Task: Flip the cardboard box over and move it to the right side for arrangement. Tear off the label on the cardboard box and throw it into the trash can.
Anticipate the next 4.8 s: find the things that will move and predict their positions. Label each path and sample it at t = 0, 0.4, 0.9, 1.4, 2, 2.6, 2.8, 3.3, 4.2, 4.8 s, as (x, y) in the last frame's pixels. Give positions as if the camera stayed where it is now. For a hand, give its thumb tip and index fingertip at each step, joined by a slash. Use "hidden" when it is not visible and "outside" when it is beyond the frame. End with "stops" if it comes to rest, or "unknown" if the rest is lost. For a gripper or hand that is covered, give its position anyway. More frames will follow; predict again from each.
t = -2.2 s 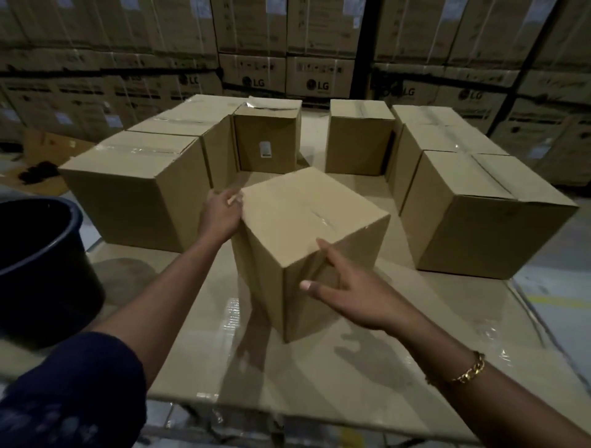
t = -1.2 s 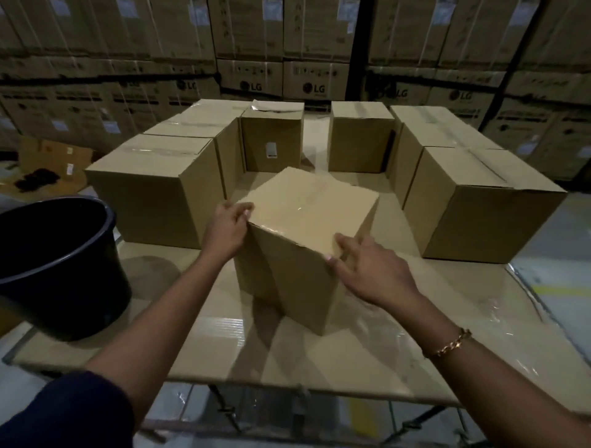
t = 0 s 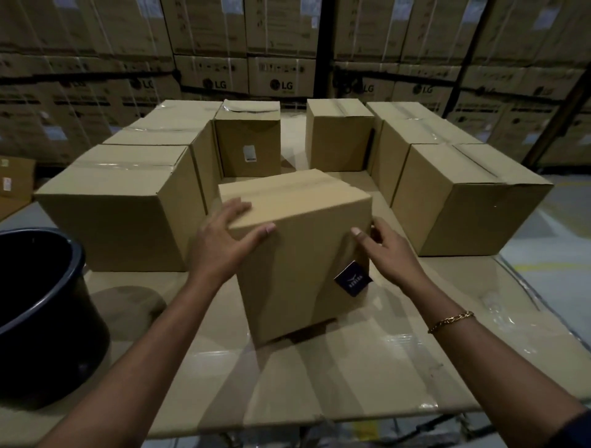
plain taped cardboard box: (297, 251) (293, 237) (293, 236) (292, 234) (294, 234) (290, 233) (290, 234) (290, 233) (293, 232) (287, 237)
blue tag label with clear tape: (353, 278) (340, 237) (306, 208) (295, 214) (295, 223) (301, 222) (304, 221) (304, 221) (325, 202) (387, 230)
left hand: (271, 223)/(248, 201) (242, 164)/(227, 157) (240, 161)/(225, 156) (237, 165)/(222, 149) (237, 166)/(224, 152) (237, 165)/(223, 152) (237, 165)/(224, 153) (237, 165)/(223, 153) (240, 165)/(227, 153) (256, 181)/(232, 162)
right hand: (355, 226)/(359, 215) (342, 227)/(357, 204) (299, 173)/(294, 154) (293, 233)/(298, 203) (296, 221)/(293, 211) (293, 240)/(297, 207) (288, 255)/(299, 214) (287, 240)/(295, 224) (334, 201)/(330, 200) (413, 213)/(391, 207)

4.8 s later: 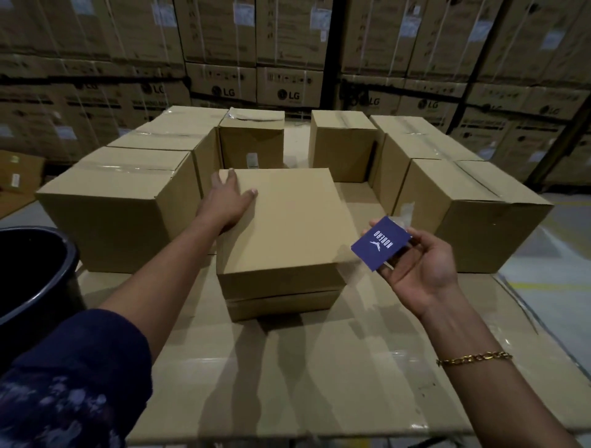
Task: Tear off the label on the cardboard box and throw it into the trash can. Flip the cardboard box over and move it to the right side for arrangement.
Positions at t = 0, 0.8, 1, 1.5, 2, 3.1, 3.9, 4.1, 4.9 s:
plain taped cardboard box: (284, 245) (290, 241) (290, 241) (290, 241) (290, 241) (283, 244) (291, 254) (291, 257) (292, 239)
blue tag label with clear tape: (380, 243) (248, 271) (207, 274) outside (5, 304) hidden hidden hidden hidden
left hand: (253, 188)/(231, 169) (232, 277)/(228, 276) (188, 274)/(185, 274) outside outside (254, 231)/(225, 210) (258, 255)/(233, 238) (299, 261)/(275, 241) (271, 215)/(252, 202)
right hand: (405, 228)/(385, 221) (264, 213)/(262, 219) (194, 235)/(212, 227) (62, 212)/(64, 219) (14, 205)/(37, 224) (329, 220)/(342, 212) (355, 205)/(355, 197) (322, 189)/(325, 179) (343, 211)/(346, 198)

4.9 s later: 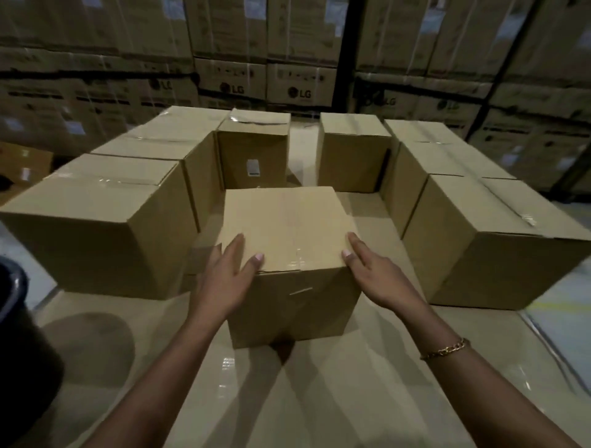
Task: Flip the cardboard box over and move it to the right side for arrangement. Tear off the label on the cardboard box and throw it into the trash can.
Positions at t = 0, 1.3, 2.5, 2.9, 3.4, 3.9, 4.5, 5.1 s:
plain taped cardboard box: (289, 263) (361, 183) (369, 176) stops
cardboard box with torn edge: (254, 150) (254, 150) (254, 150) (255, 150) (262, 166) (264, 226) (293, 304) (293, 300)
white barcode label with clear tape: (253, 168) (253, 168) (253, 168) (253, 168) (258, 180) (262, 242) (291, 311) (289, 306)
left hand: (258, 250)/(238, 230) (356, 173)/(340, 147) (255, 153)/(243, 139) (245, 148)/(233, 130) (240, 146)/(229, 128) (224, 177)/(211, 166) (234, 239)/(205, 215) (237, 257)/(206, 215)
right hand: (345, 247)/(350, 228) (393, 177)/(403, 160) (283, 147)/(292, 139) (276, 142)/(281, 133) (285, 146)/(291, 142) (305, 183)/(309, 172) (352, 235)/(356, 208) (335, 270)/(356, 225)

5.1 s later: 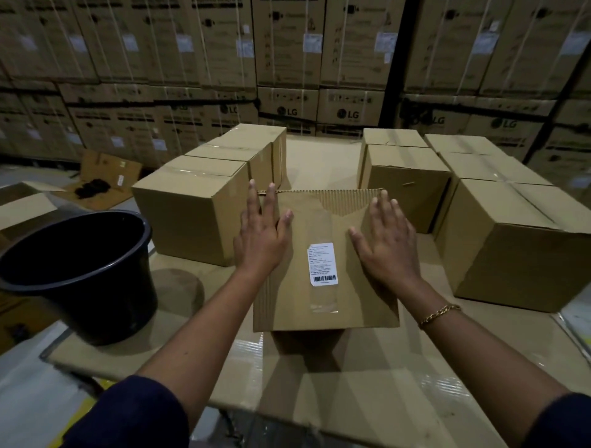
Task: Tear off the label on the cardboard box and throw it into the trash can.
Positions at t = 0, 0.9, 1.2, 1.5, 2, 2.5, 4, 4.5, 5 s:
cardboard box with torn edge: (325, 260) (325, 259) (324, 256) (323, 255) (324, 255) (323, 253) (321, 245) (318, 246) (316, 245)
white barcode label with clear tape: (322, 264) (321, 261) (320, 259) (321, 257) (322, 256) (322, 254) (321, 238) (322, 250) (339, 257)
left hand: (288, 210)/(271, 182) (304, 217)/(270, 180) (303, 214)/(270, 180) (303, 212)/(271, 178) (304, 211)/(270, 178) (317, 228)/(271, 177) (306, 231)/(271, 196) (301, 233)/(272, 204) (298, 221)/(274, 210)
right hand: (357, 227)/(376, 198) (319, 220)/(326, 190) (321, 240)/(326, 212) (320, 224)/(332, 194) (323, 215)/(330, 193) (325, 205)/(326, 204) (327, 217)/(328, 215) (322, 236)/(322, 233) (342, 246)/(340, 242)

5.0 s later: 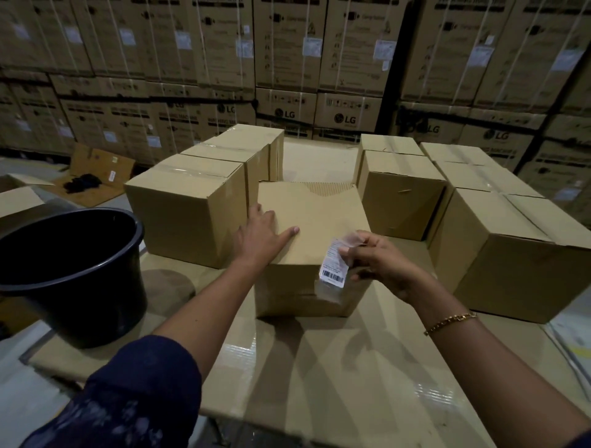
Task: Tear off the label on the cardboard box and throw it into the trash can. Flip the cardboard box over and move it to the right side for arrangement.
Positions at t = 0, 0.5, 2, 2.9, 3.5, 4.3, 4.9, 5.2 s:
cardboard box with torn edge: (311, 249) (309, 248) (309, 248) (309, 248) (310, 252) (321, 250) (316, 251) (328, 245)
white barcode label with clear tape: (335, 263) (315, 237) (52, 233) hidden hidden hidden hidden hidden
left hand: (295, 226)/(271, 213) (274, 224)/(289, 261) outside/(1, 232) (269, 214)/(268, 207) (281, 224)/(264, 210) (300, 211)/(288, 194) (301, 208)/(282, 195) (315, 209)/(295, 197)
right hand: (339, 253)/(337, 249) (323, 246)/(316, 233) (78, 234)/(79, 236) (279, 208)/(284, 199) (344, 227)/(363, 214) (352, 207)/(365, 200) (361, 210)/(372, 195) (368, 207)/(375, 201)

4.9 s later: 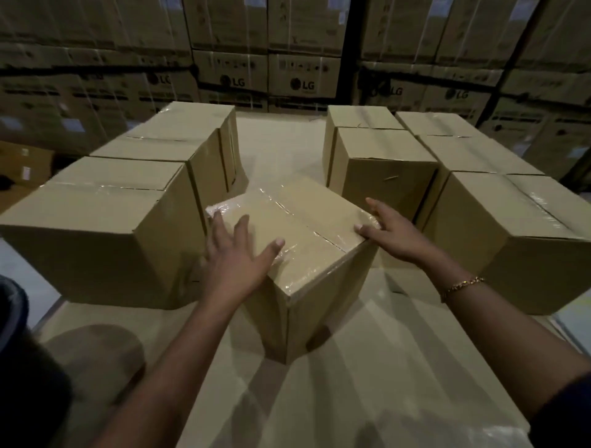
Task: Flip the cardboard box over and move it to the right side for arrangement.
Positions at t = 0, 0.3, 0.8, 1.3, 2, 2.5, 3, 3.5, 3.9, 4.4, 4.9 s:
cardboard box with torn edge: (295, 263) (310, 254) (393, 222) (393, 225) (403, 220) stops
plain taped cardboard box: (106, 231) (106, 231) (106, 231) (106, 231) (106, 231) (120, 233) (144, 238) (250, 275) (287, 296) (277, 311) (280, 318)
left hand: (277, 238)/(246, 215) (297, 236)/(265, 215) (391, 213)/(373, 197) (400, 214)/(379, 197) (260, 204)/(239, 188) (61, 194)/(41, 182) (79, 208)/(60, 192) (201, 226)/(192, 208) (246, 290)/(227, 258) (195, 290)/(200, 271) (274, 345)/(228, 302)
right hand: (356, 224)/(365, 199) (366, 221)/(370, 207) (461, 228)/(476, 206) (473, 226)/(479, 203) (329, 213)/(336, 178) (127, 219)/(160, 191) (152, 209)/(184, 189) (241, 305)/(275, 296) (340, 271)/(349, 249) (318, 357)/(330, 306) (359, 273)/(365, 250)

